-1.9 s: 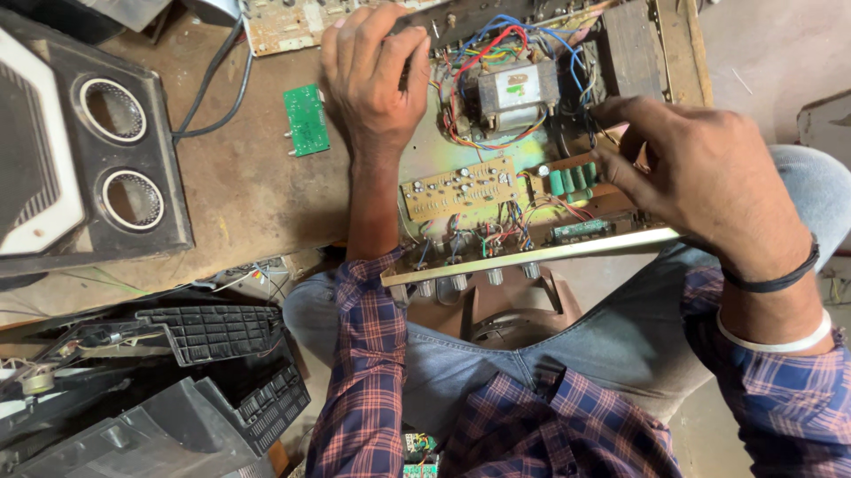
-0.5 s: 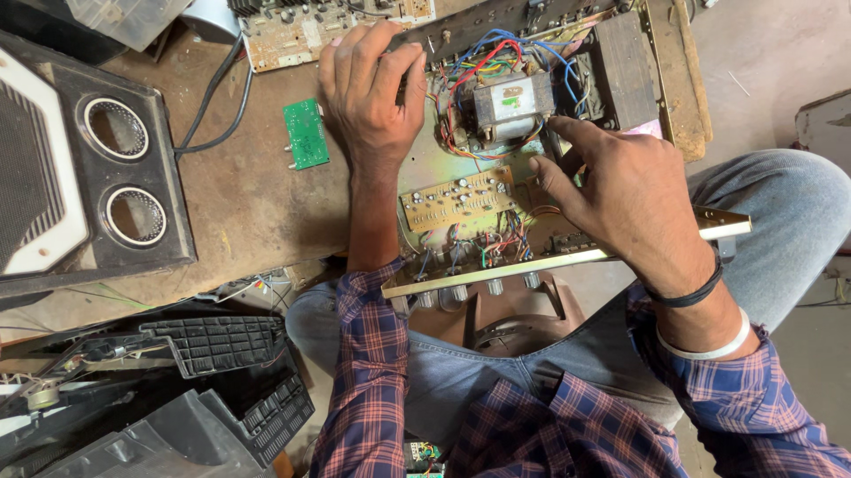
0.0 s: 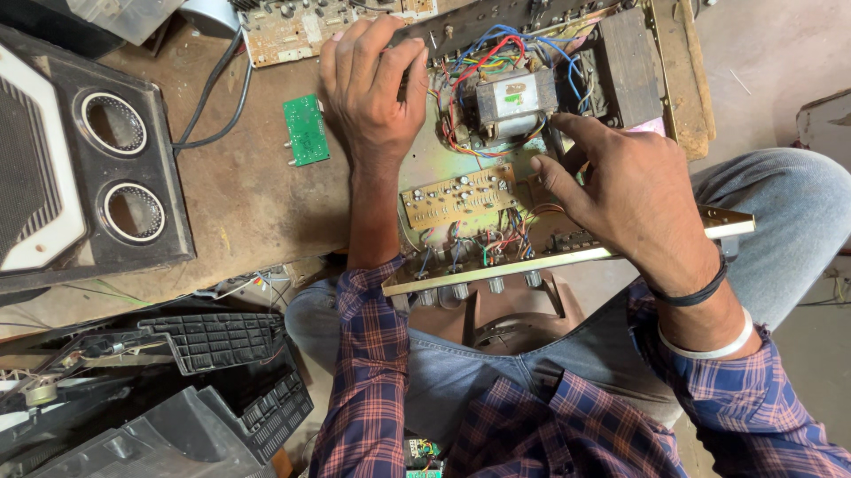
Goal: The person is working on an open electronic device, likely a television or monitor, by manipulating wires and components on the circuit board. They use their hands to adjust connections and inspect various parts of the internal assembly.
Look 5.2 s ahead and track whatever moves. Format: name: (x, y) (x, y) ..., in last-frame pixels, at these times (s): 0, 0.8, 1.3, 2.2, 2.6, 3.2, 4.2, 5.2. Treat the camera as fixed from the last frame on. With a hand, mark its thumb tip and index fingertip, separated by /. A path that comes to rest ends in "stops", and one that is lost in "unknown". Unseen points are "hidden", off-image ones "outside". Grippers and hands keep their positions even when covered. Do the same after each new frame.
left hand: (423, 49)/(413, 45) (414, 62)/(405, 57) (414, 63)/(402, 58) (402, 42)/(391, 34) (399, 30)/(376, 18) outside outside outside
right hand: (541, 164)/(560, 122) (533, 180)/(553, 137) (528, 183)/(551, 141) (517, 164)/(539, 119) (511, 152)/(535, 108) (489, 122)/(516, 76) (475, 91)/(501, 46) (466, 91)/(492, 42)

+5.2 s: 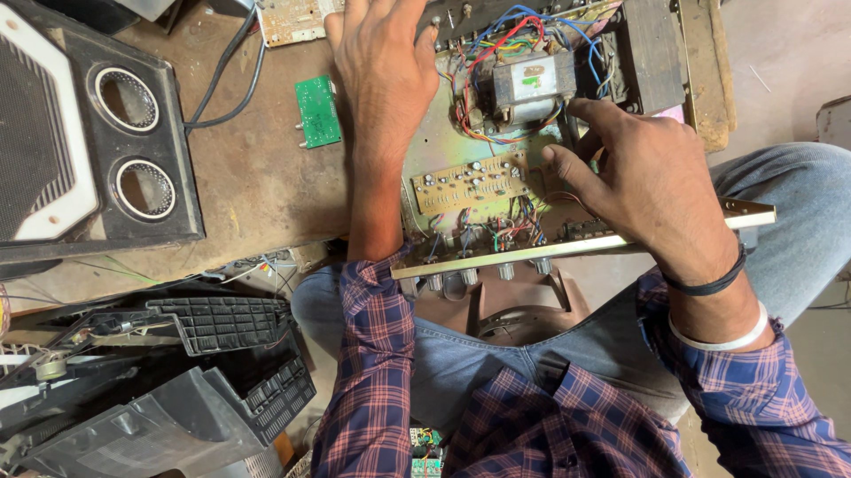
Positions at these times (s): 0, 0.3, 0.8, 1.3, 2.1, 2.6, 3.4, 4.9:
left hand: (435, 29)/(426, 0) (434, 29)/(426, 2) (438, 31)/outside (443, 22)/outside (438, 9)/outside (436, 7)/outside (432, 3)/outside outside
right hand: (553, 156)/(578, 110) (551, 157)/(576, 111) (557, 159)/(581, 113) (562, 150)/(587, 105) (541, 140)/(570, 97) (529, 143)/(557, 94) (520, 146)/(550, 96) (520, 126)/(549, 79)

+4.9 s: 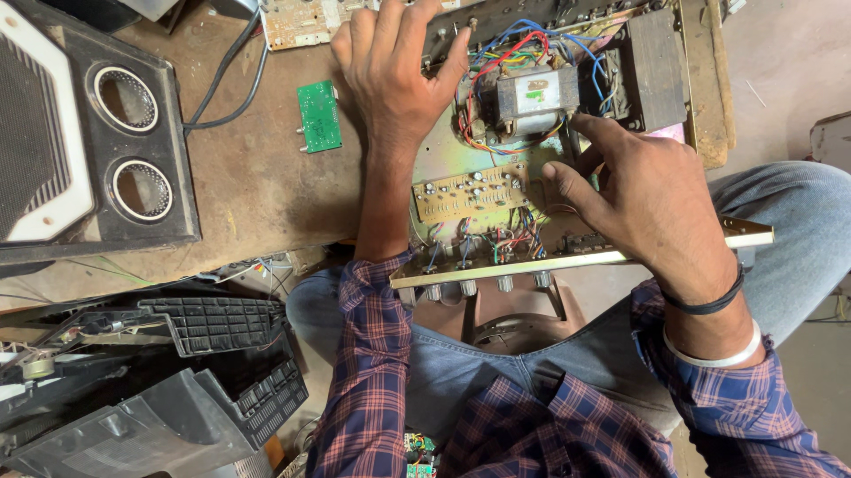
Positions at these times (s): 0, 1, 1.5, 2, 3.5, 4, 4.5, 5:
left hand: (463, 27)/(434, 0) (431, 44)/(398, 9) (434, 41)/(404, 7) (443, 43)/(415, 8) (446, 31)/outside (447, 23)/outside (448, 29)/outside (444, 31)/outside
right hand: (552, 172)/(580, 126) (522, 180)/(551, 133) (525, 176)/(554, 130) (534, 177)/(563, 131) (536, 169)/(565, 124) (532, 158)/(561, 113) (530, 162)/(561, 118) (527, 165)/(555, 121)

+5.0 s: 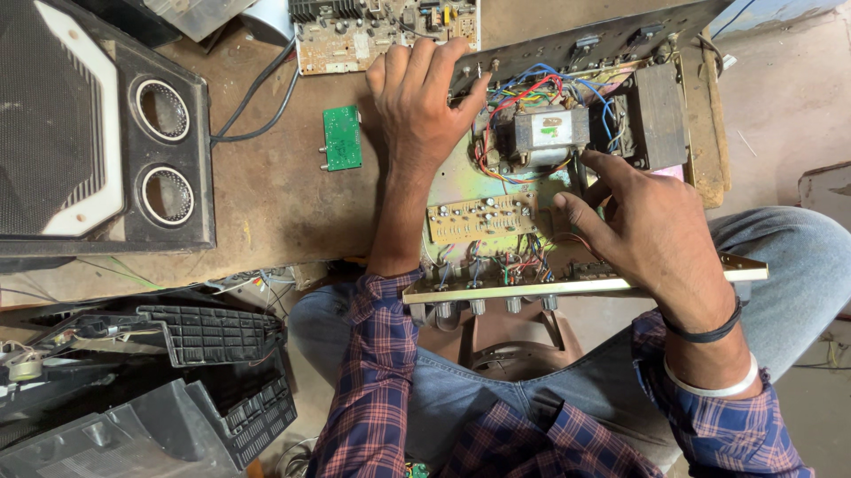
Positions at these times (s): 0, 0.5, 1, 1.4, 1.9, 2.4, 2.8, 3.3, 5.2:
left hand: (486, 75)/(461, 44) (486, 78)/(459, 48) (492, 79)/(465, 51) (490, 81)/(462, 51) (490, 84)/(462, 57) (493, 87)/(466, 60) (489, 88)/(462, 62) (488, 90)/(460, 64) (491, 95)/(464, 69)
right hand: (563, 202)/(589, 161) (562, 206)/(589, 164) (568, 210)/(593, 166) (565, 212)/(593, 170) (564, 216)/(591, 174) (566, 218)/(593, 176) stops

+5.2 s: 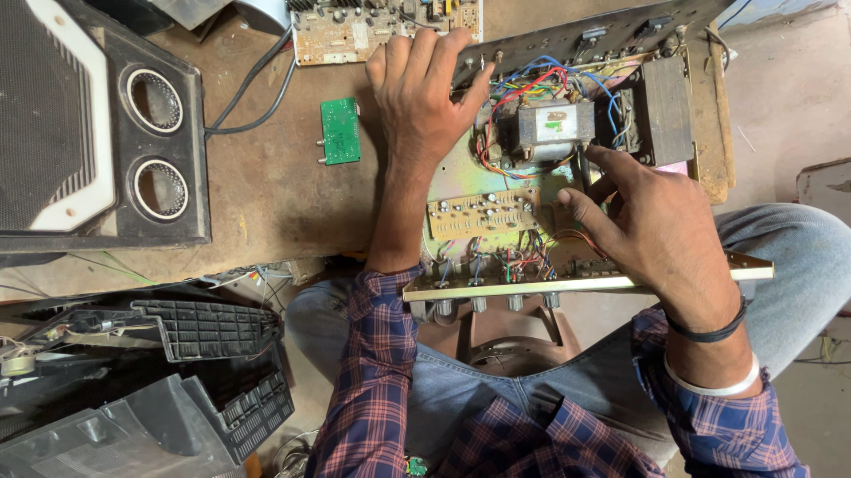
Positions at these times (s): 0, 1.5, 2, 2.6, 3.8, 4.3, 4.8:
left hand: (490, 64)/(463, 35) (485, 74)/(457, 46) (479, 71)/(451, 44) (475, 72)/(447, 45) (472, 75)/(445, 49) (472, 76)/(443, 52) (464, 77)/(436, 51)
right hand: (567, 197)/(594, 155) (560, 207)/(588, 165) (556, 207)/(584, 165) (554, 207)/(581, 165) (551, 211)/(579, 169) (550, 214)/(579, 170) (543, 212)/(571, 169)

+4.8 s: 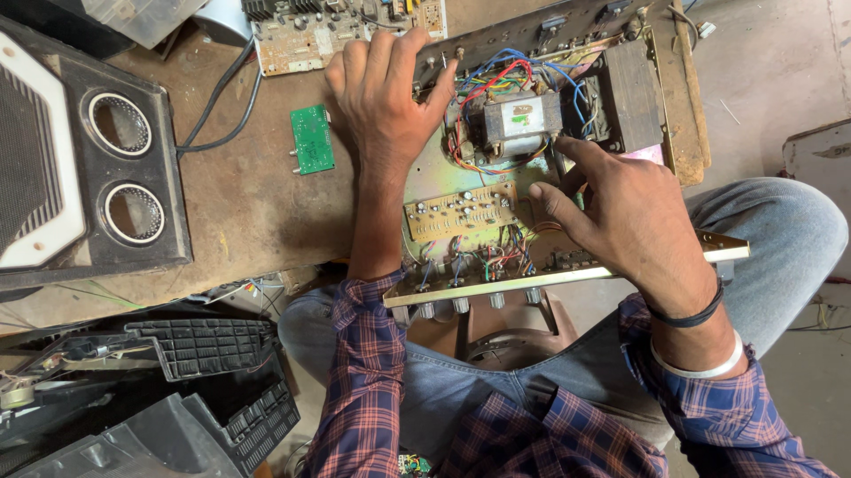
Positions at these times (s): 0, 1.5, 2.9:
left hand: (452, 62)/(423, 36) (457, 66)/(426, 42) (464, 80)/(433, 56)
right hand: (539, 191)/(564, 148) (544, 199)/(569, 155) (545, 209)/(570, 163)

